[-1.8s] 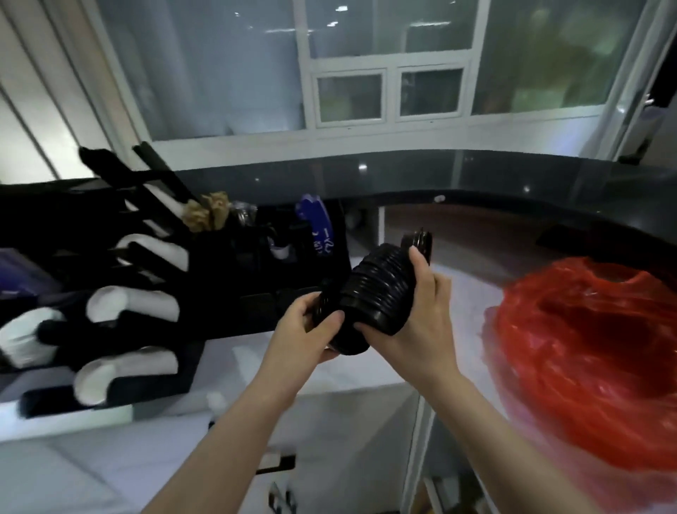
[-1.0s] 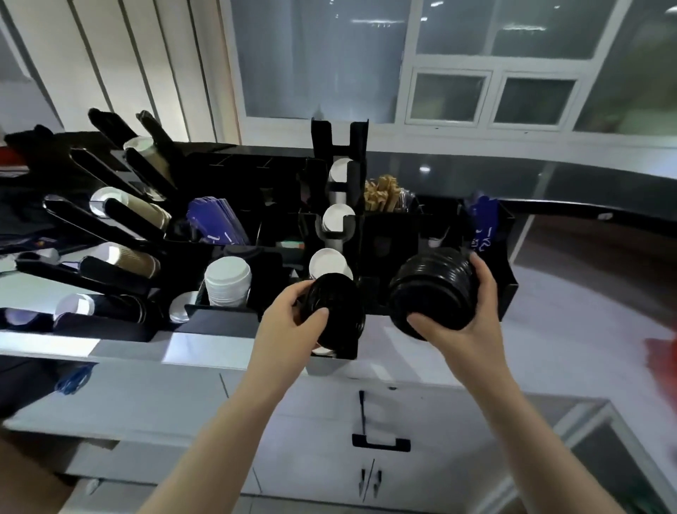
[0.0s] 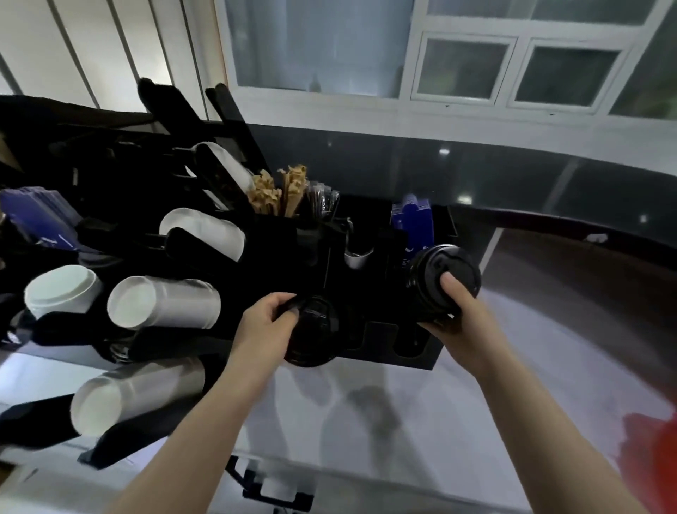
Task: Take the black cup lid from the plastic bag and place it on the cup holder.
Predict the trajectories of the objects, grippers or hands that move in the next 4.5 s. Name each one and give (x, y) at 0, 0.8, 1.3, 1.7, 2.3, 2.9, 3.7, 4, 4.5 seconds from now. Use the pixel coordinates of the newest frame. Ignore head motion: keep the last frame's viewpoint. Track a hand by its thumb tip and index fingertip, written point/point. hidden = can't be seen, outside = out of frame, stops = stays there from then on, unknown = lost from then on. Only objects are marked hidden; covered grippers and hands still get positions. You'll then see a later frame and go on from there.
tall stack of black cup lids: (443, 281) (430, 283) (435, 283) (422, 287) (415, 290) stops
short stack of black cup lids: (311, 330) (382, 295) (394, 296) (358, 289) (344, 292) (385, 290) (410, 285) (417, 278) (417, 278)
left hand: (294, 307)/(307, 296) (373, 272)/(390, 267) (382, 275)/(395, 272) (347, 270)/(358, 267) (327, 273)/(337, 267) (372, 263)/(389, 256) (349, 279)/(356, 262) (351, 283)/(363, 270) (515, 332)/(543, 313)
right hand: (439, 279)/(433, 266) (417, 267)/(426, 286) (435, 275)/(451, 263) (403, 313)/(416, 272) (403, 329)/(418, 275) (402, 276)/(403, 255) (395, 305)/(410, 271) (403, 308)/(421, 263) (560, 389)/(567, 355)

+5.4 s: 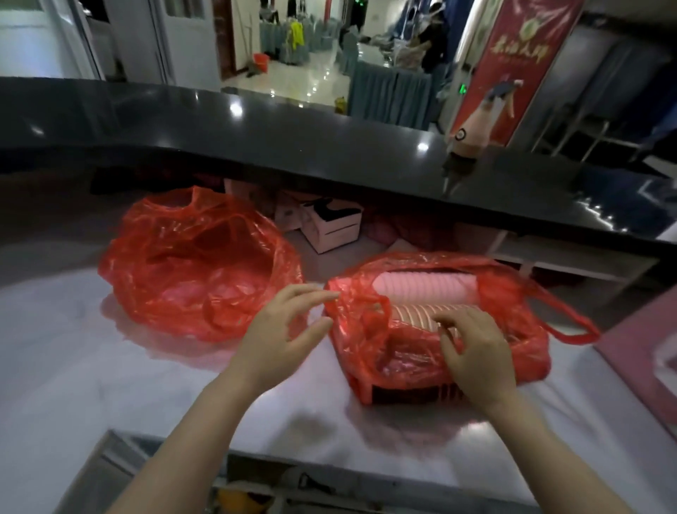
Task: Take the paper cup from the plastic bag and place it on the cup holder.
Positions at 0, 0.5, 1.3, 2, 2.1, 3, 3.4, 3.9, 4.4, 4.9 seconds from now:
long stack of brown paper cups: (423, 317) (423, 317) (405, 328) (409, 308) (408, 298) (387, 250) (392, 278) (372, 283) (355, 269) (364, 269)
short stack of brown paper cups: hidden hidden hidden hidden hidden hidden (479, 316) (455, 321) (458, 299) (451, 286)
red plastic bag of cups: (439, 329) (448, 332) (450, 328) (446, 323) (444, 326) (457, 335) stops
left hand: (329, 318)/(342, 294) (394, 314)/(399, 299) (391, 314)/(386, 306) (386, 321)/(373, 264) (359, 319)/(360, 272) (433, 275)/(400, 248) (421, 288)/(394, 266) (397, 288)/(375, 271) (376, 274)/(358, 257) (373, 268)/(357, 255)
right hand: (445, 334)/(436, 318) (486, 321)/(478, 297) (425, 338)/(392, 302) (427, 322)/(410, 284) (431, 314)/(415, 277) (419, 292)/(421, 228) (512, 289)/(500, 287) (470, 334)/(455, 302) (468, 326)/(456, 289) (435, 308)/(426, 257)

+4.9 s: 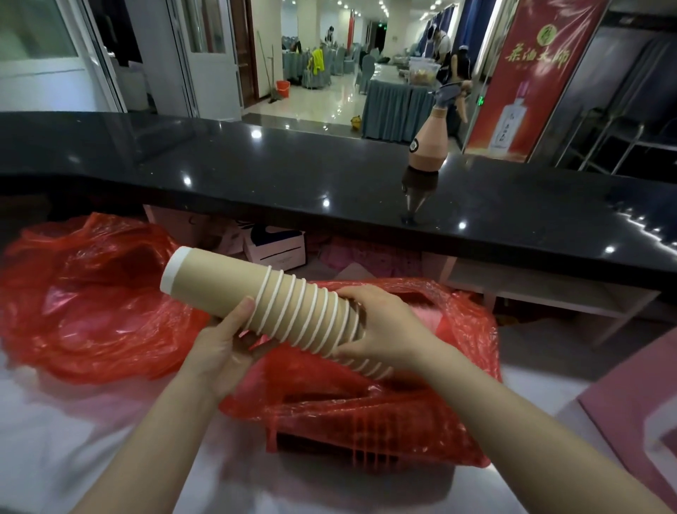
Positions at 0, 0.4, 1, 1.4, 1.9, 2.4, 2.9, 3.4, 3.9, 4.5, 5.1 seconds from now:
long stack of brown paper cups: (264, 303) (275, 326) (270, 334) (241, 312) (211, 311) (224, 323) (204, 318) (146, 321) (32, 350) outside hidden
short stack of brown paper cups: hidden (405, 366) (397, 362) (374, 324) (331, 290) hidden hidden hidden hidden hidden hidden
stack of three brown paper cups: hidden hidden hidden hidden (392, 371) (386, 375) (370, 335) (330, 303) (266, 309) (18, 496) outside
left hand: (251, 304)/(253, 287) (257, 321)/(246, 302) (242, 328)/(236, 310) (186, 307)/(207, 299) (141, 315)/(172, 306) (154, 330)/(189, 320) (132, 328)/(169, 318) (48, 359)/(93, 338) outside outside unknown
right hand: (330, 354)/(331, 290) (426, 338)/(407, 332) (404, 386)/(390, 338) (352, 354)/(360, 299) (310, 312)/(329, 251) (378, 372)/(381, 360) (358, 325)/(354, 281) (359, 282)/(370, 273) (316, 304)/(315, 300) (99, 512)/(88, 418) outside

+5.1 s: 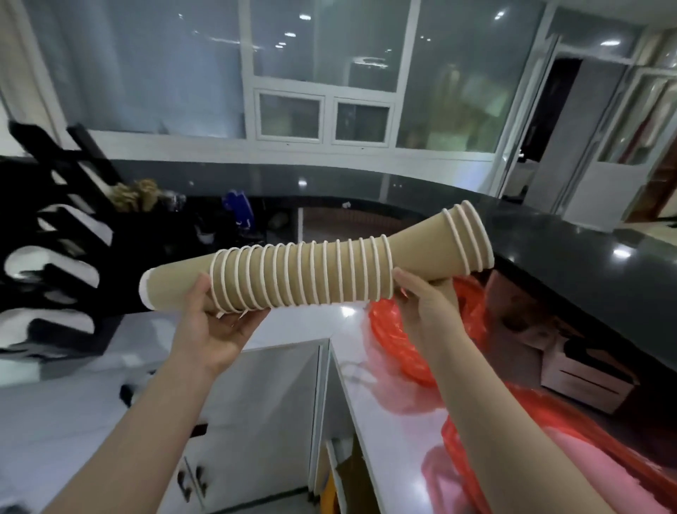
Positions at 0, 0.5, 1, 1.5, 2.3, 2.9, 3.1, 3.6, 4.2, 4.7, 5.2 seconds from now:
long stack of brown paper cups: (270, 278) (80, 259) outside hidden outside outside outside outside outside outside outside
stack of three brown paper cups: (440, 246) (292, 189) outside outside hidden hidden hidden hidden hidden hidden hidden
left hand: (212, 271)/(232, 278) outside unknown
right hand: (390, 273)/(404, 256) (296, 189)/(283, 194) outside outside outside outside outside outside outside outside outside

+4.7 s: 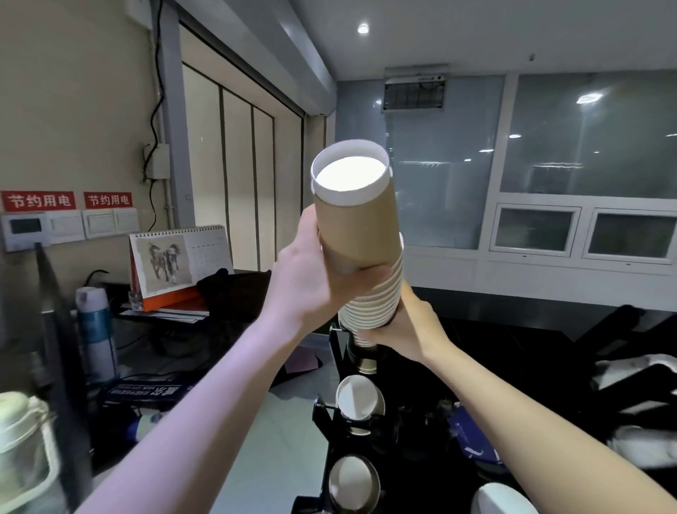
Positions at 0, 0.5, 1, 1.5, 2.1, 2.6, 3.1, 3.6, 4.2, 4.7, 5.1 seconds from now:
long stack of brown paper cups: (363, 249) (364, 244) (316, 241) (290, 248) (277, 260) (288, 244) (293, 238) (296, 236) (319, 234) (323, 233) (325, 252)
left hand: (389, 270)/(341, 205) (388, 267)/(341, 202) (332, 243)/(287, 206) (290, 239)/(250, 219) (268, 251)/(242, 237) (298, 237)/(267, 215) (301, 235)/(261, 207) (307, 236)/(269, 205) (339, 243)/(300, 201) (340, 232)/(299, 196) (340, 254)/(306, 225)
right hand: (355, 330)/(377, 281) (356, 323)/(378, 277) (367, 332)/(373, 290) (409, 344)/(389, 340) (411, 344)/(383, 317) (411, 348)/(379, 325) (410, 346)/(378, 324) (390, 345)/(372, 345) (402, 343)/(393, 314) (401, 346)/(379, 324) (401, 346)/(384, 334)

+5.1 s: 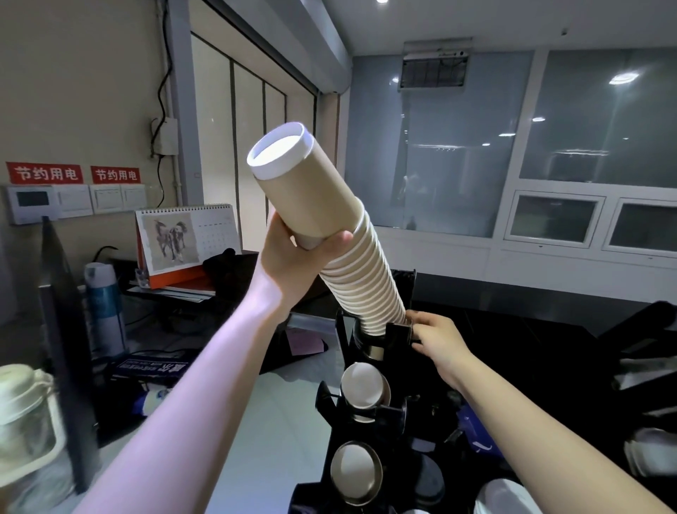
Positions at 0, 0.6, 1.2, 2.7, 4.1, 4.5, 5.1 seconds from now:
long stack of brown paper cups: (334, 233) (380, 263) (368, 266) hidden hidden hidden hidden
left hand: (350, 235)/(314, 203) (409, 285)/(370, 234) (382, 356)/(390, 335) unknown
right hand: (411, 335)/(393, 322) (417, 339)/(400, 318) (461, 382)/(443, 356) unknown

